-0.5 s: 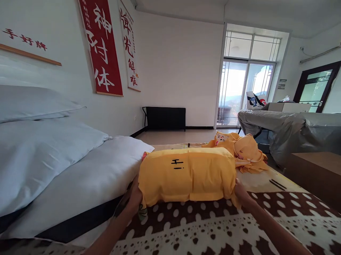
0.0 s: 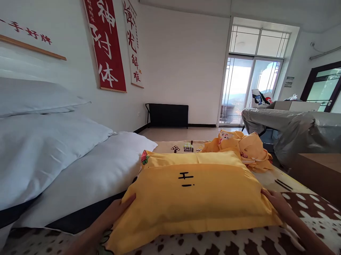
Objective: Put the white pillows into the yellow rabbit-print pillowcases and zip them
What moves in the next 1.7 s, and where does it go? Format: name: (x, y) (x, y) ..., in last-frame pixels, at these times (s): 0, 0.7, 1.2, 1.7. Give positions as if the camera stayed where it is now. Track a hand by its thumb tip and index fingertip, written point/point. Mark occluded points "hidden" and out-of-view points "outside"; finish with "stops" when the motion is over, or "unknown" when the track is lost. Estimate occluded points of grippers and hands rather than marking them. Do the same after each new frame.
left hand: (142, 193)/(141, 205) (175, 188)/(176, 175) (159, 183)/(160, 174) (190, 184)/(196, 174)
right hand: (256, 188)/(257, 196) (217, 185)/(213, 170) (239, 176)/(236, 171) (198, 191)/(190, 191)

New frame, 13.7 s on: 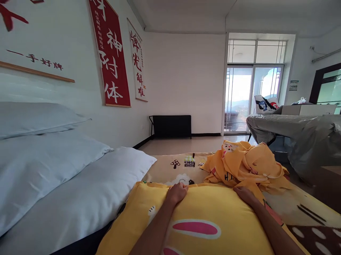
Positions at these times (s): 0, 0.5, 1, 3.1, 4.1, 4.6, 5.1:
pillow in yellow rabbit-print pillowcase: (200, 225) (195, 222) (206, 244) (207, 224) (201, 215) (200, 221) (207, 222)
left hand: (189, 186)/(185, 192) (187, 188)/(184, 190) (151, 196)/(153, 195) (148, 219)/(154, 189) (174, 184)/(166, 191) (155, 188)/(148, 195) unknown

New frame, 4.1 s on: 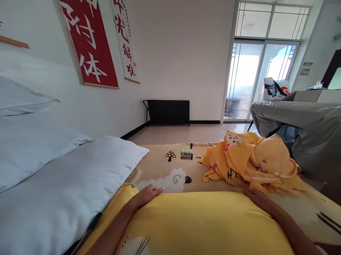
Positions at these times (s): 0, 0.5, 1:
pillow in yellow rabbit-print pillowcase: (200, 230) (197, 232) (206, 235)
left hand: (166, 189)/(155, 197) (143, 189)/(133, 199) unknown
right hand: (241, 190)/(244, 201) (250, 187)/(252, 196) (276, 199)/(269, 196)

